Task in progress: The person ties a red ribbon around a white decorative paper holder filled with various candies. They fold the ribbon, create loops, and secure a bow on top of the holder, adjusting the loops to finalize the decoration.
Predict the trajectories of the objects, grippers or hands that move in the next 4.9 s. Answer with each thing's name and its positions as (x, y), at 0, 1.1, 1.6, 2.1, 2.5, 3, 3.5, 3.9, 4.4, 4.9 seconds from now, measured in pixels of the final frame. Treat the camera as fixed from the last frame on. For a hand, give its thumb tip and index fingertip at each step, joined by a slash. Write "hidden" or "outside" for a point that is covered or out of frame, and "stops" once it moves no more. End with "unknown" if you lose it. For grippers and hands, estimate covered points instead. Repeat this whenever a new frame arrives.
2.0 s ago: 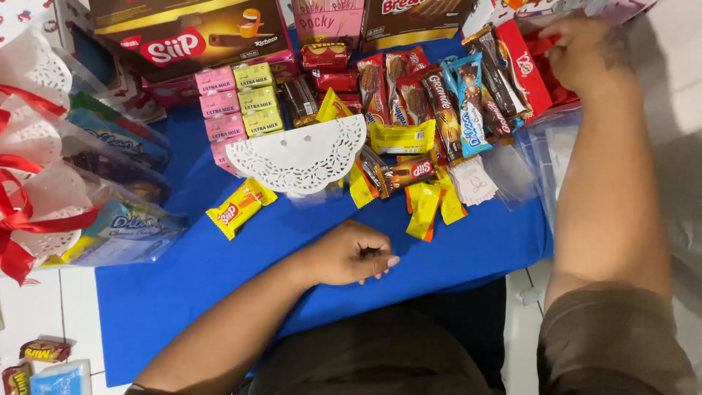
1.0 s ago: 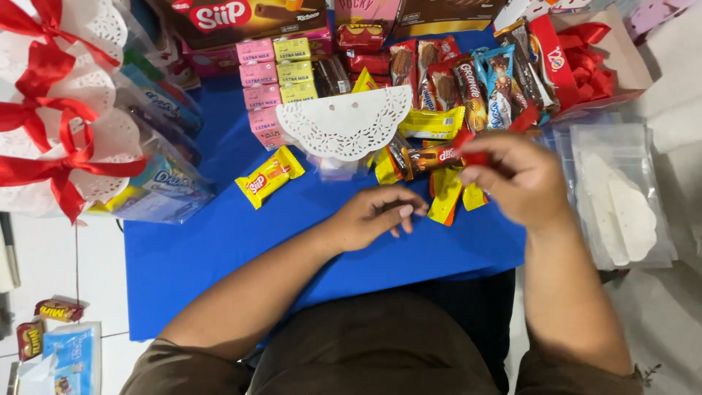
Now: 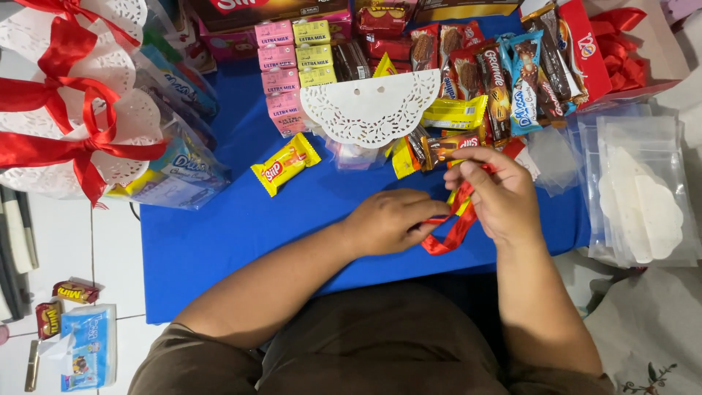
red satin ribbon: (452, 237) (429, 226) (425, 221) (427, 227) (439, 224) stops
left hand: (437, 220)/(452, 206) (418, 171)/(422, 170) (420, 172)/(421, 165) stops
right hand: (465, 166)/(457, 153) (437, 171)/(422, 173) (442, 183)/(422, 173) (426, 182)/(431, 176) (431, 179)/(434, 176) (431, 171)/(430, 169) (433, 169)/(423, 167) (432, 178)/(431, 158) (430, 170)/(424, 171) (427, 172)/(428, 161)

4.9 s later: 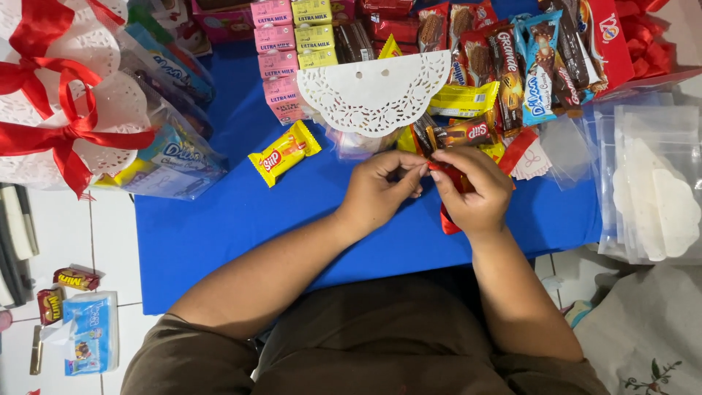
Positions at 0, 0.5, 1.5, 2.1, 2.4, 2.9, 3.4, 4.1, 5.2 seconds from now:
left hand: (424, 169)/(428, 161) (425, 169)/(427, 164) (422, 171)/(423, 168) (424, 169)/(423, 178) (419, 168)/(418, 178) (426, 174)/(424, 181) (419, 169)/(420, 178) (355, 206)/(339, 178) (347, 104)/(343, 99)
right hand: (433, 164)/(434, 153) (436, 159)/(433, 164) (430, 164)/(431, 167) (430, 168)/(431, 168) (427, 169)/(427, 167) (431, 170)/(432, 169) (428, 171)/(427, 168) (429, 173)/(432, 172) (433, 169)/(433, 170)

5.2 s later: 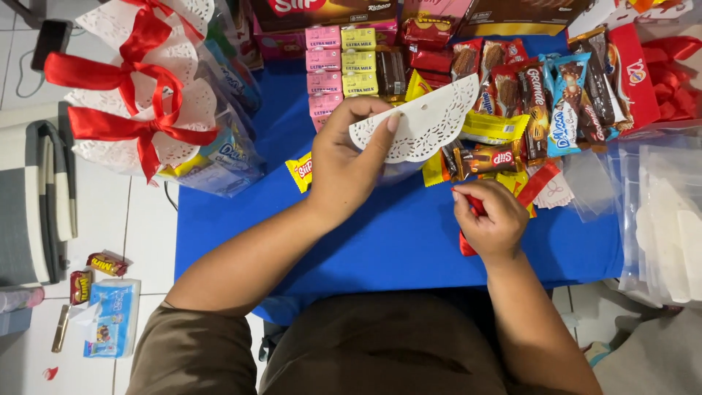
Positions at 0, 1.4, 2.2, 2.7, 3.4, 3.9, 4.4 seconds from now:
red satin ribbon: (468, 225) (435, 146) (432, 150) (428, 150) (414, 158) (427, 152) (420, 148)
clear candy bag with white paper doily top: (415, 129) (400, 128) (392, 136) (397, 138) (389, 143) (393, 146) (406, 139)
left hand: (392, 118)/(388, 115) (391, 133)/(388, 130) (337, 128)/(385, 131) (394, 124)/(406, 117) (383, 111)/(390, 114) (358, 105)/(363, 98) (355, 202)/(352, 198)
right hand: (459, 187)/(460, 188) (415, 121)/(414, 126) (413, 120)/(413, 128) (408, 121)/(411, 130) (416, 111)/(418, 111) (432, 119)/(426, 102) (442, 143)/(451, 122)

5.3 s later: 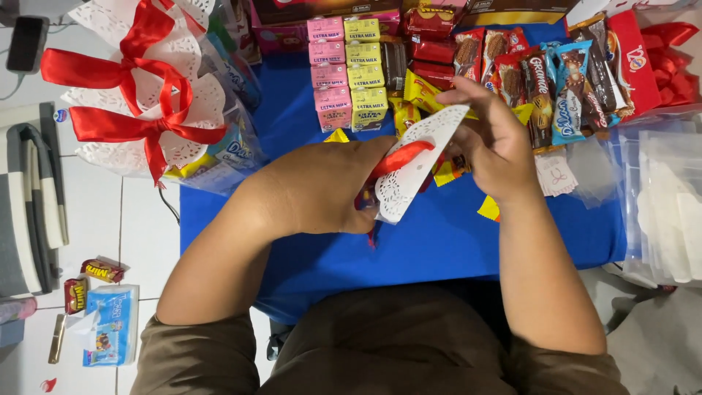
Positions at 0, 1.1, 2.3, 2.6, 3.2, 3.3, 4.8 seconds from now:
red satin ribbon: (400, 160) (454, 152) (456, 168) (463, 163) (469, 160) (474, 156) (481, 145)
clear candy bag with white paper doily top: (415, 167) (443, 137) (452, 136) stops
left hand: (372, 215)/(399, 144) (381, 121)/(378, 132) (382, 147)/(369, 137) (457, 234)/(454, 203) (461, 202)/(459, 205) (453, 189)/(460, 184) (447, 180)/(447, 182)
right hand: (455, 125)/(455, 83) (498, 130)/(500, 138) (431, 206)/(438, 197) (458, 226)/(470, 205) (459, 199)/(480, 171) (467, 183)/(477, 174) (468, 170)/(464, 180)

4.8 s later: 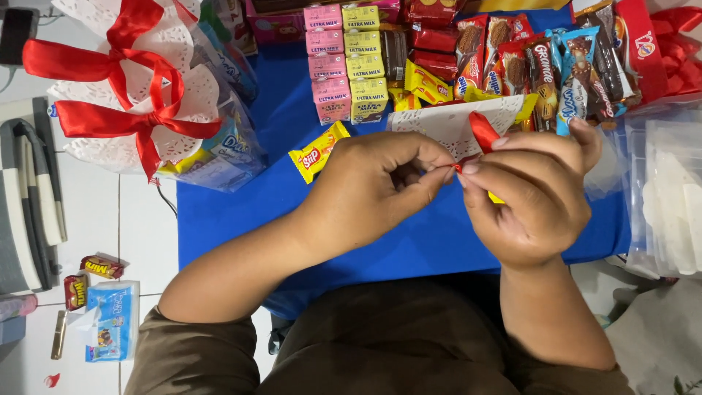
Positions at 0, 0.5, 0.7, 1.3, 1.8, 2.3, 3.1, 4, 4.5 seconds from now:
left hand: (446, 174)/(447, 177) (448, 175)/(454, 176) (453, 180)/(461, 176) (450, 176)/(451, 178) (453, 180)/(459, 177) (444, 173)/(430, 190) (443, 159)/(429, 156) (437, 130)/(438, 119) (441, 133)/(443, 122)
right hand: (468, 164)/(464, 174) (476, 159)/(459, 169) (469, 172)/(474, 161) (471, 159)/(464, 174) (467, 179)/(474, 168) (464, 162)/(455, 170) (468, 161)/(469, 160) (475, 110)/(471, 130) (483, 110)/(469, 135)

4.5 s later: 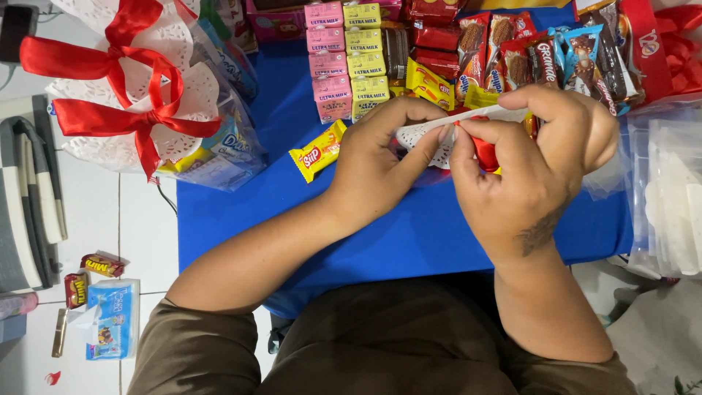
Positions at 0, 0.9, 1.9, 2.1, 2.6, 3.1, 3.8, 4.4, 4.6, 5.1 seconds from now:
red satin ribbon: (483, 148) (473, 127) (424, 110) (418, 116) (430, 127) (436, 143) (465, 153) (450, 143) (450, 135) (451, 137)
clear candy bag with white paper doily top: (448, 134) (438, 146) (440, 152) (439, 152) (451, 143) (455, 154) (462, 148) (450, 141) (446, 135) (447, 134)
left hand: (443, 131)/(444, 120) (435, 133)/(446, 119) (357, 78)/(364, 71) (344, 95)/(350, 92) (405, 149)/(380, 163) (454, 194)/(429, 191) (404, 127)/(419, 114) (398, 119)/(399, 132) (397, 118)/(384, 135) (425, 118)/(432, 92)
right hand: (484, 107)/(471, 133) (462, 108)/(458, 129) (474, 114)/(465, 118) (474, 117)/(465, 120) (420, 196)/(481, 163) (437, 185)/(478, 148) (478, 149)/(474, 120) (517, 136)/(499, 129) (517, 124)/(516, 152) (577, 70)/(512, 113)

